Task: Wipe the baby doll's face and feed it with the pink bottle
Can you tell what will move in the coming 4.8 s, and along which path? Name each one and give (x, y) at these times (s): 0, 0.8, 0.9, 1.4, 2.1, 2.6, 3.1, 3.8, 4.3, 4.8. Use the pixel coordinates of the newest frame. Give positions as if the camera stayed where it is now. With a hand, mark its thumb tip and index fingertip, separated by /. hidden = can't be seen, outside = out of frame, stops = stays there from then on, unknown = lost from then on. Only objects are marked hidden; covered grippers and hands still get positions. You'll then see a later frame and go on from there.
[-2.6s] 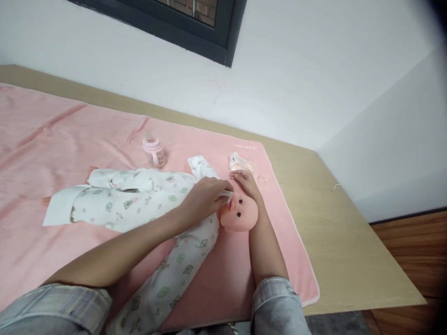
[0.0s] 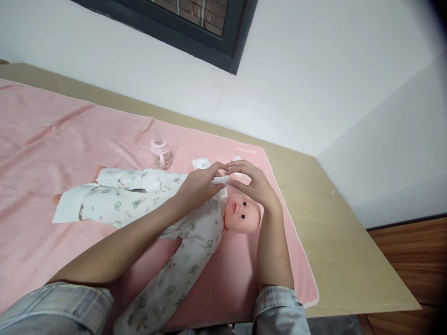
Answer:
white wipe: (220, 180) (246, 169) (250, 168) (250, 170) (247, 167) stops
pink baby bottle: (161, 153) (161, 153) (161, 153) (161, 153) (161, 153) (159, 151) (160, 152) (170, 142) (206, 164) (214, 182)
clear bottle cap: (263, 180) (263, 180) (263, 180) (263, 180) (263, 180) (263, 180) (263, 182) (268, 183) (275, 156) (236, 165)
left hand: (222, 183)/(226, 173) (209, 157)/(207, 149) (201, 151)/(200, 143) (161, 129)/(163, 129) (150, 133)/(150, 132) (156, 159)/(153, 132) (162, 159)/(158, 142) (178, 147)/(169, 126) (207, 177)/(209, 144) (215, 194)/(222, 157)
right hand: (228, 181)/(225, 175) (254, 165)/(255, 166) (257, 164)/(259, 165) (257, 166)/(254, 163) (267, 173)/(262, 169) (260, 182)/(263, 174) (260, 185)/(273, 179) (262, 182)/(279, 180) (268, 162)/(294, 143) (228, 185)/(243, 150)

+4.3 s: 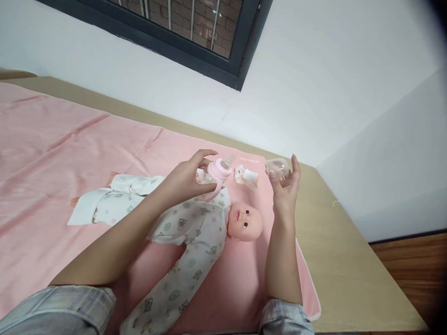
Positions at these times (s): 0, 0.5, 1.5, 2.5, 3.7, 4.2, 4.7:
pink baby bottle: (214, 173) (222, 190) (256, 178) (269, 186) stops
clear bottle cap: (277, 168) (245, 178) (278, 168) (278, 180) stops
left hand: (214, 186)/(217, 156) (222, 202)/(229, 167) (229, 206)/(234, 184) (208, 269)/(203, 280) unknown
right hand: (271, 173)/(295, 156) (235, 193)/(249, 162) (260, 177)/(296, 157) (267, 183)/(285, 175) (271, 194)/(272, 192) stops

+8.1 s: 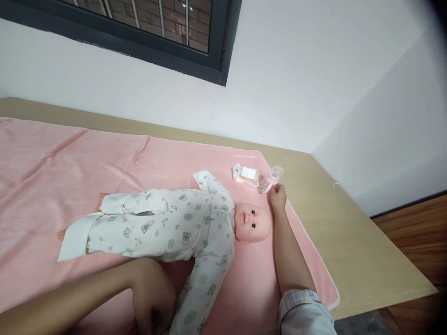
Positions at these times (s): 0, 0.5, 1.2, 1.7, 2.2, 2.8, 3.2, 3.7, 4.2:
pink baby bottle: (268, 181) (268, 181) (268, 180) (274, 174) (218, 196) (186, 170) (164, 164) (161, 171) (159, 172)
clear bottle cap: (277, 173) (277, 173) (277, 173) (289, 166) (245, 181) (285, 174) (273, 184) (268, 188) (268, 186)
left hand: outside outside/(167, 334) outside (192, 242)/(201, 246) (218, 213)/(218, 185) (187, 180)/(187, 158) (167, 171)/(163, 154) (162, 176)/(158, 163) (161, 177)/(155, 158)
right hand: (273, 189)/(274, 184) (276, 187)/(277, 183) (268, 179)/(283, 167) (276, 171)/(298, 160) (229, 198)/(255, 166) (265, 180)/(310, 160) (267, 183)/(279, 176) (264, 185)/(273, 179) (267, 182)/(273, 180)

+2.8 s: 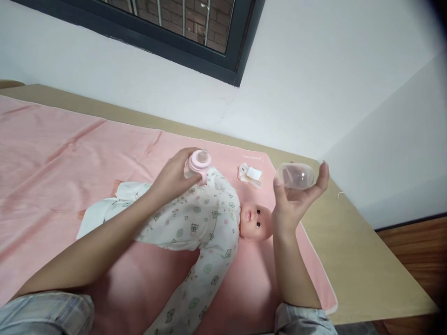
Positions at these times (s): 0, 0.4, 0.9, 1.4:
pink baby bottle: (198, 165) (176, 157) (172, 164) (170, 164)
clear bottle cap: (295, 176) (278, 186) (272, 190) (272, 188)
left hand: (200, 174)/(201, 153) (179, 164)/(176, 147) (173, 168)/(170, 156) (172, 170)/(168, 151)
right hand: (275, 180)/(322, 164) (273, 184)/(284, 179) (269, 186)/(278, 182) (273, 184)/(278, 182)

